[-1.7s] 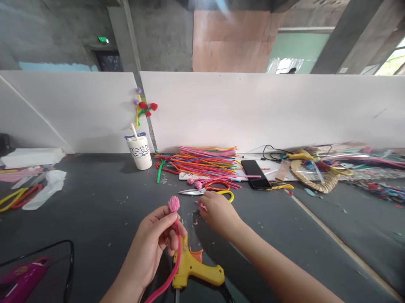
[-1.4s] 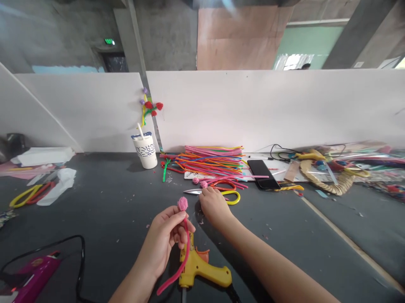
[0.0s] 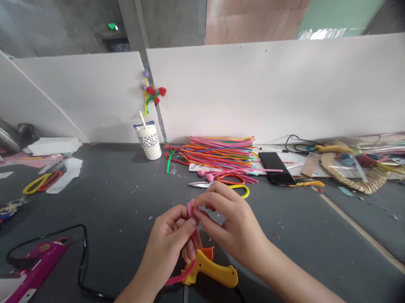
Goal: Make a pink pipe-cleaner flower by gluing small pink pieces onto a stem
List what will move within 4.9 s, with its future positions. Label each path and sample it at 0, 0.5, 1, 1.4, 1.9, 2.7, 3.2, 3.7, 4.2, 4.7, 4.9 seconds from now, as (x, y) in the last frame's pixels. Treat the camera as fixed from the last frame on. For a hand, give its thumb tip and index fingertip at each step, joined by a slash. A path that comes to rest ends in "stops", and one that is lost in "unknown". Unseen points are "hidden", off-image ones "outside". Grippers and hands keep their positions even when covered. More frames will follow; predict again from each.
pink pipe-cleaner flower with stem: (191, 210) (193, 213) (194, 214) (194, 215) (192, 226) (198, 261) (197, 248) (195, 220) stops
left hand: (201, 213)/(198, 228) (200, 218)/(198, 233) (200, 220)/(199, 236) (200, 220)/(198, 236) (187, 233)/(196, 237) (193, 261)/(212, 243) (192, 254)/(201, 250) (205, 223)/(201, 244) (202, 229)/(203, 243) stops
right hand: (199, 208)/(194, 214) (202, 208)/(197, 217) (203, 212)/(199, 222) (206, 214)/(199, 220) (207, 225)/(197, 219) (203, 263)/(188, 258) (200, 254)/(194, 244) (205, 223)/(196, 226) (203, 217)/(200, 225) (204, 216)/(200, 226) (205, 215)/(203, 221)

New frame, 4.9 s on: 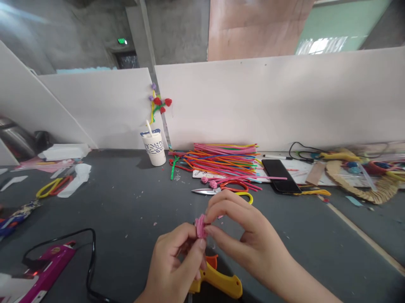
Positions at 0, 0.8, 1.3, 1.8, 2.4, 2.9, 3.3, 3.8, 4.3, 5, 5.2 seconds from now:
pink pipe-cleaner flower with stem: (201, 228) (203, 231) (204, 231) (203, 229) (196, 215) (182, 205) (181, 205) (191, 212) stops
yellow hot glue gun: (213, 277) (213, 277) (213, 277) (213, 277) (213, 277) (197, 272) (243, 230) (244, 251) (244, 250) (245, 257) (246, 258)
left hand: (204, 235)/(207, 252) (205, 239)/(208, 255) (207, 238)/(208, 254) (209, 237)/(207, 253) (198, 218)/(203, 230) (188, 207)/(187, 209) (185, 206)/(183, 212) (198, 215)/(195, 221) (199, 216)/(196, 220) (201, 220)/(196, 226) (201, 221)/(197, 227)
right hand: (210, 222)/(208, 227) (207, 226)/(204, 219) (207, 227)/(205, 220) (204, 225)/(205, 218) (210, 215)/(209, 215) (226, 288)/(206, 268) (237, 234)/(238, 239) (229, 256)/(232, 273) (229, 255)/(233, 274) (233, 256)/(248, 282) (236, 259)/(249, 283)

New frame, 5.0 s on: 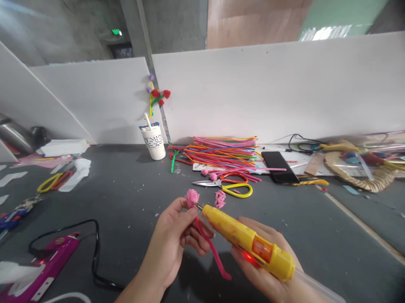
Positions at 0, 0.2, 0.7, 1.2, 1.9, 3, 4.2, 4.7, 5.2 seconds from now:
pink pipe-cleaner flower with stem: (192, 202) (193, 202) (193, 202) (193, 202) (187, 199) (195, 201) (199, 204) (210, 215) (210, 216)
yellow hot glue gun: (246, 239) (247, 240) (246, 239) (245, 239) (242, 233) (214, 258) stops
small pink pipe-cleaner piece: hidden hidden hidden hidden hidden hidden (225, 195) (215, 212) (214, 212)
left hand: (202, 207)/(197, 214) (203, 208)/(199, 215) (201, 207)/(197, 215) (201, 207)/(198, 216) (194, 202)/(191, 209) (201, 207)/(199, 213) (205, 210)/(207, 210) (215, 220)/(212, 228) (218, 222)/(210, 232)
right hand: (234, 239)/(248, 262) (237, 242)/(249, 263) (234, 240)/(239, 260) (231, 239)/(237, 258) (231, 236)/(242, 253) (220, 202)/(217, 207) (224, 199)/(228, 204) (220, 214)/(223, 221) (221, 214)/(221, 221)

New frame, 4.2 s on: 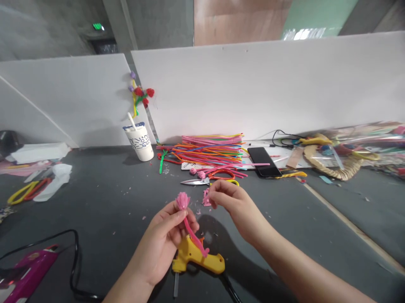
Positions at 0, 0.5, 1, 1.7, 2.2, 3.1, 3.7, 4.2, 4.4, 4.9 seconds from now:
pink pipe-cleaner flower with stem: (183, 205) (194, 214) (194, 216) (193, 217) (193, 221) (191, 236) (192, 222) (192, 229) (192, 238) (191, 249)
small pink pipe-cleaner piece: (208, 194) (199, 211) (198, 212) (197, 213) hidden hidden hidden hidden hidden hidden
left hand: (189, 210)/(190, 210) (199, 219)/(196, 228) (202, 221)/(194, 232) (201, 222)/(195, 234) (202, 228)/(198, 236) (198, 242)/(200, 238) (198, 228)/(198, 237) (195, 237)/(198, 238) (192, 246)/(196, 236) (190, 258)/(201, 248)
right hand: (207, 197)/(211, 202) (204, 213)/(206, 220) (205, 212)/(205, 220) (203, 212)/(203, 224) (205, 223)/(199, 231) (205, 241)/(195, 253) (203, 224)/(200, 234) (202, 236)/(196, 222) (202, 247)/(188, 218) (201, 256)/(183, 253)

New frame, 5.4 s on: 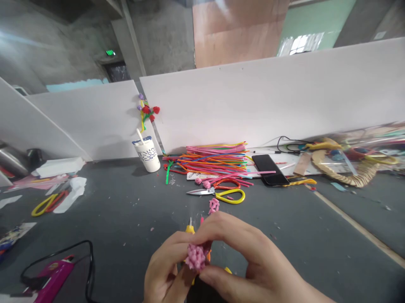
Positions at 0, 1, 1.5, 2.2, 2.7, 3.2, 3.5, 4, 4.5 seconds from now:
pink pipe-cleaner flower with stem: (196, 257) (196, 238) (185, 219) (201, 214) (223, 189) (222, 200) (204, 221) (225, 204) (203, 234)
left hand: (199, 264)/(204, 258) (205, 241)/(198, 229) (190, 221)/(189, 215) (188, 219)/(188, 225) (181, 211)/(174, 235) (184, 211)/(182, 225) (197, 233)/(202, 213) (195, 222)/(188, 238) (204, 238)/(201, 214)
right hand: (202, 265)/(191, 256) (203, 240)/(194, 233) (200, 238)/(205, 247) (198, 231)/(208, 239) (219, 203)/(228, 212) (220, 216)/(229, 223) (203, 236)/(208, 242) (223, 219)/(229, 228) (205, 252)/(212, 262)

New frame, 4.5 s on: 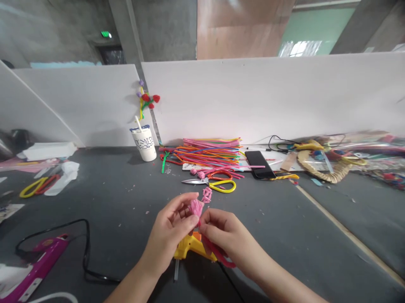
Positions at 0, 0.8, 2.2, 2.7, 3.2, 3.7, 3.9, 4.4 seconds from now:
pink pipe-cleaner flower with stem: (197, 211) (197, 213) (172, 200) stops
yellow hot glue gun: (192, 246) (192, 246) (235, 232) (226, 235) stops
left hand: (198, 214)/(196, 195) (198, 215)/(197, 201) (174, 201)/(174, 189) (173, 202)/(174, 195) stops
right hand: (198, 226)/(204, 234) (198, 227)/(202, 234) (215, 234)/(217, 248) (210, 235)/(217, 257) (210, 236)/(220, 256) (211, 237)/(217, 253) (210, 240)/(219, 259) (212, 240)/(218, 258)

